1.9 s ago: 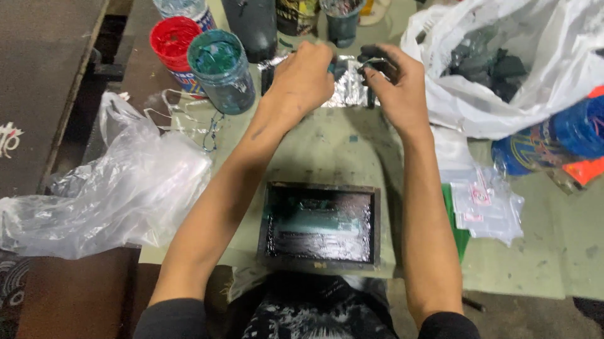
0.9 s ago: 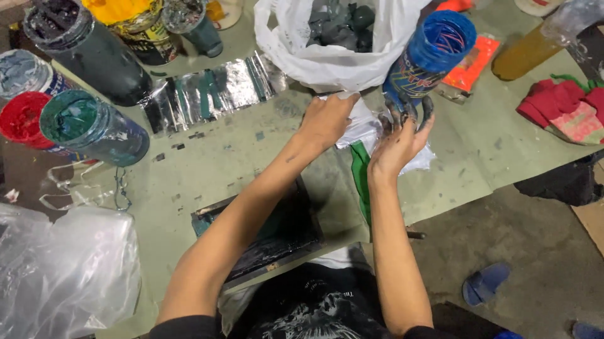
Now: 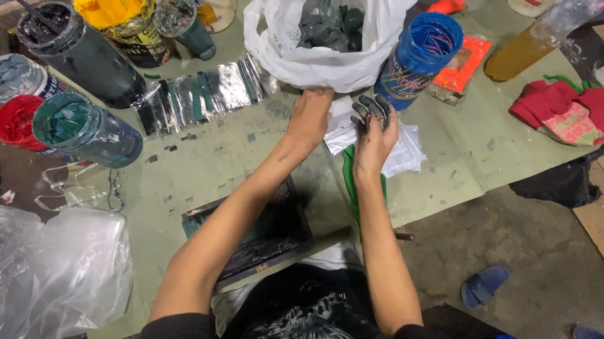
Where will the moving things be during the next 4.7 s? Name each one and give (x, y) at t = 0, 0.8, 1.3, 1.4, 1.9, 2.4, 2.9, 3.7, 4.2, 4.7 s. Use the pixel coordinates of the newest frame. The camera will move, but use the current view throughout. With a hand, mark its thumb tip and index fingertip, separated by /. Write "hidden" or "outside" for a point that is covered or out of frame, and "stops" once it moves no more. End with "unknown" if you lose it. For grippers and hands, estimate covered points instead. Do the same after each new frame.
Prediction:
small ink-covered squeegee: (368, 111) (378, 103) (401, 99) (406, 90) (432, 88) (464, 85) (480, 52) (355, 16) (250, 97) (250, 103)
clear plastic sheet: hidden (353, 91) (374, 88) (374, 87) (381, 93) (391, 94) (422, 94) (318, 84) (226, 112) (209, 137)
pack of clear plastic bags: (341, 127) (347, 117) (354, 130) (353, 131) (348, 131) (342, 131) (322, 130) stops
left hand: (325, 111)/(329, 95) (332, 86)/(336, 84) (360, 71)/(364, 66) (361, 66)/(366, 62) (343, 62)/(344, 50) (323, 76)/(334, 52) (293, 52)/(295, 25) (270, 6)/outside (155, 26)/outside (140, 95)/(139, 72)
right hand: (370, 113)/(380, 100) (371, 107)/(380, 90) (404, 102)/(406, 86) (411, 97)/(410, 83) (442, 64)/(451, 49) (498, 75)/(510, 67) (566, 40)/(501, 48) outside (257, 71)/(233, 76) (246, 86)/(255, 98)

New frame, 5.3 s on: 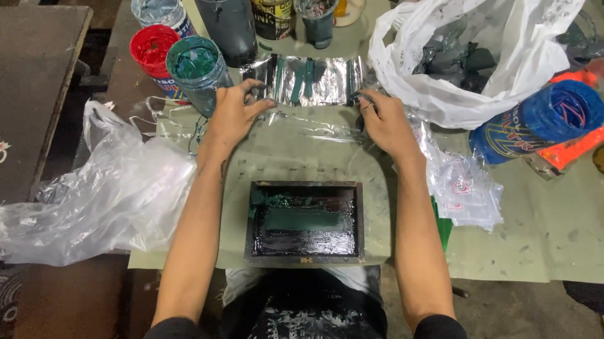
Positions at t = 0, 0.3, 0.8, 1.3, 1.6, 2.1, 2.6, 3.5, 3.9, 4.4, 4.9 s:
ink-stained wooden screen printing frame: (305, 223) (305, 223) (305, 223) (305, 223) (305, 223) (305, 223) (305, 223) (305, 223) (305, 223) (307, 223) (295, 198)
small ink-covered squeegee: (361, 109) (364, 109) (382, 89) (359, 135) (359, 130) (369, 132) (361, 134) (261, 165) (316, 152) (340, 136) (329, 140)
clear plastic sheet: (310, 127) (310, 130) (304, 137) (290, 142) (292, 144) (296, 146) (285, 148) (289, 140) (286, 131) stops
left hand: (270, 102)/(262, 88) (269, 110)/(255, 98) (253, 116)/(246, 105) (243, 141)/(240, 111) (246, 141)/(244, 117) (258, 154)/(255, 119) (252, 153)/(251, 123) (257, 116)/(255, 105) (286, 128)/(288, 117) (316, 190)/(313, 186) (306, 167)/(302, 163)
right hand: (365, 94)/(352, 97) (376, 93)/(360, 99) (396, 85)/(382, 76) (363, 147)/(354, 126) (363, 135)/(356, 123) (378, 127)/(369, 121) (355, 141)/(344, 131) (269, 185)/(248, 181) (314, 164)/(298, 156) (345, 135)/(339, 124) (345, 166)/(329, 162)

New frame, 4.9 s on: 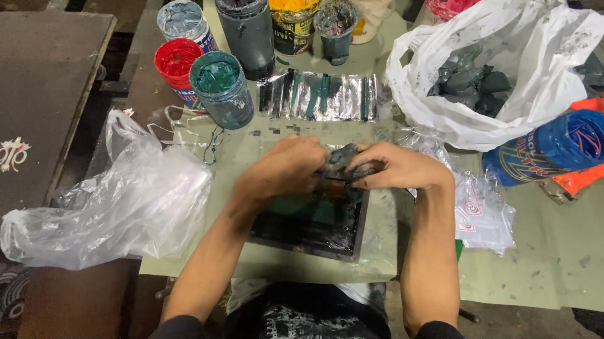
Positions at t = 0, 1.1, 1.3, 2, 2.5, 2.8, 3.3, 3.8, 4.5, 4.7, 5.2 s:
ink-stained wooden screen printing frame: (307, 213) (324, 98) (314, 93) (293, 172) (258, 167) (244, 164) (271, 173) (267, 171) (267, 172) (256, 164) (232, 156)
small ink-covered squeegee: (343, 158) (363, 125) (362, 128) (350, 146) (337, 147) (304, 164) (318, 145) (310, 143) (330, 135) (314, 151) (321, 144)
clear plastic sheet: (318, 164) (318, 164) (318, 164) (318, 164) (321, 183) (323, 179) (317, 180) stops
left hand: (319, 184)/(315, 180) (294, 97)/(268, 86) (281, 103)/(264, 85) (253, 165)/(247, 158) (222, 169)/(214, 158) (207, 171)/(197, 161) (238, 171)/(230, 159) (237, 173)/(228, 162) (232, 171)/(225, 158) (221, 167)/(215, 155) (194, 159)/(190, 145)
right hand: (359, 185)/(342, 180) (371, 116)/(367, 120) (370, 118)/(367, 119) (365, 141)/(356, 131) (346, 141)/(337, 133) (311, 168)/(311, 164) (324, 145)/(315, 137) (319, 136)/(310, 134) (337, 134)/(334, 122) (325, 140)/(320, 132) (330, 140)/(323, 136)

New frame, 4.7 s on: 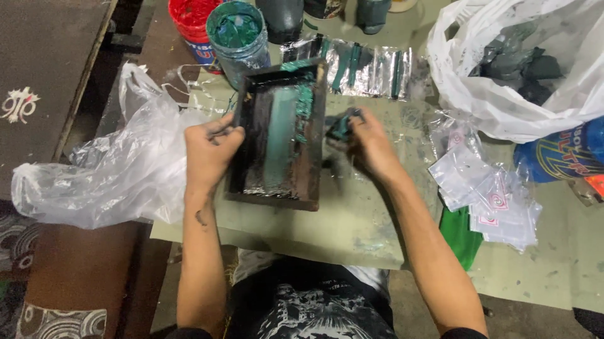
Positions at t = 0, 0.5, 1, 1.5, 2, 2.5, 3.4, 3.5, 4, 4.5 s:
ink-stained wooden screen printing frame: (278, 135) (256, 124) (255, 121) (291, 140) stops
small ink-covered squeegee: (342, 126) (351, 119) (331, 138) (349, 122) (341, 126) (336, 128) (303, 104) (301, 106) (300, 101) (332, 90)
clear plastic sheet: (347, 155) (347, 155) (343, 155) (330, 163) stops
left hand: (242, 134)/(236, 121) (216, 122)/(212, 107) (215, 121)/(210, 107) (257, 138)/(247, 124) (260, 138)/(252, 126) (257, 138)/(249, 130) (261, 133)/(250, 125) (261, 132)/(251, 124) (259, 128)/(252, 122) (256, 130)/(251, 124)
right hand: (356, 115)/(350, 106) (362, 115)/(354, 110) (339, 138)/(332, 129) (358, 117)/(348, 113) (350, 118)/(340, 119) (344, 125)/(335, 127) (306, 109)/(302, 99) (307, 109)/(297, 100) (302, 109)/(295, 102) (331, 88)/(332, 81)

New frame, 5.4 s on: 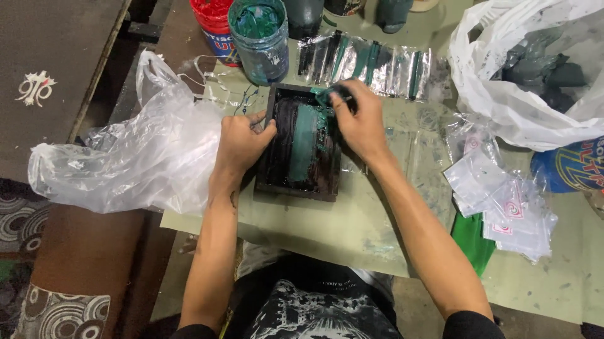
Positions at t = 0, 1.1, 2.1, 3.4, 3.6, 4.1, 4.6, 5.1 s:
ink-stained wooden screen printing frame: (301, 142) (300, 141) (300, 141) (295, 139) (290, 138) (265, 132) (277, 132) (321, 138)
small ink-covered squeegee: (327, 96) (311, 97) (310, 93) (361, 98) (369, 96) (340, 114) (369, 95) (399, 89)
left hand: (274, 124)/(265, 120) (274, 122)/(265, 131) (279, 120)/(262, 138) (262, 127)/(257, 130) (258, 124)/(253, 119) (244, 118)/(239, 109) (252, 117)/(245, 111) (289, 117)/(287, 124)
right hand: (331, 93)/(327, 90) (310, 110)/(308, 106) (305, 104)/(304, 102) (367, 97)/(364, 93) (373, 95)/(369, 93) (338, 114)/(338, 108) (379, 90)/(377, 84) (405, 85)/(397, 84)

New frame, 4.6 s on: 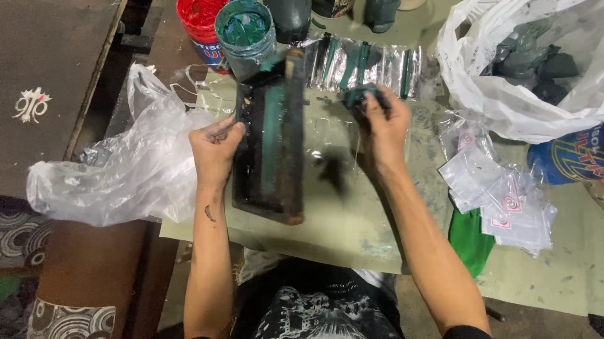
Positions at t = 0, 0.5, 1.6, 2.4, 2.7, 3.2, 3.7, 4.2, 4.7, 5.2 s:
ink-stained wooden screen printing frame: (269, 137) (314, 141) stops
small ink-covered squeegee: (358, 97) (387, 89) (366, 91) (346, 105) (350, 97) (319, 98) (321, 92) (317, 107) (318, 158) (313, 107)
left hand: (243, 124)/(237, 118) (281, 122)/(279, 129) (286, 124)/(275, 121) (287, 125)/(276, 117) stops
right hand: (367, 92)/(365, 86) (393, 86)/(385, 85) (371, 88)/(362, 86) (337, 117)/(335, 107) (350, 99)/(351, 91) (314, 109)/(314, 104) (321, 102)/(324, 103) (316, 119)/(317, 118) (327, 167)/(318, 169) (314, 112)/(315, 115)

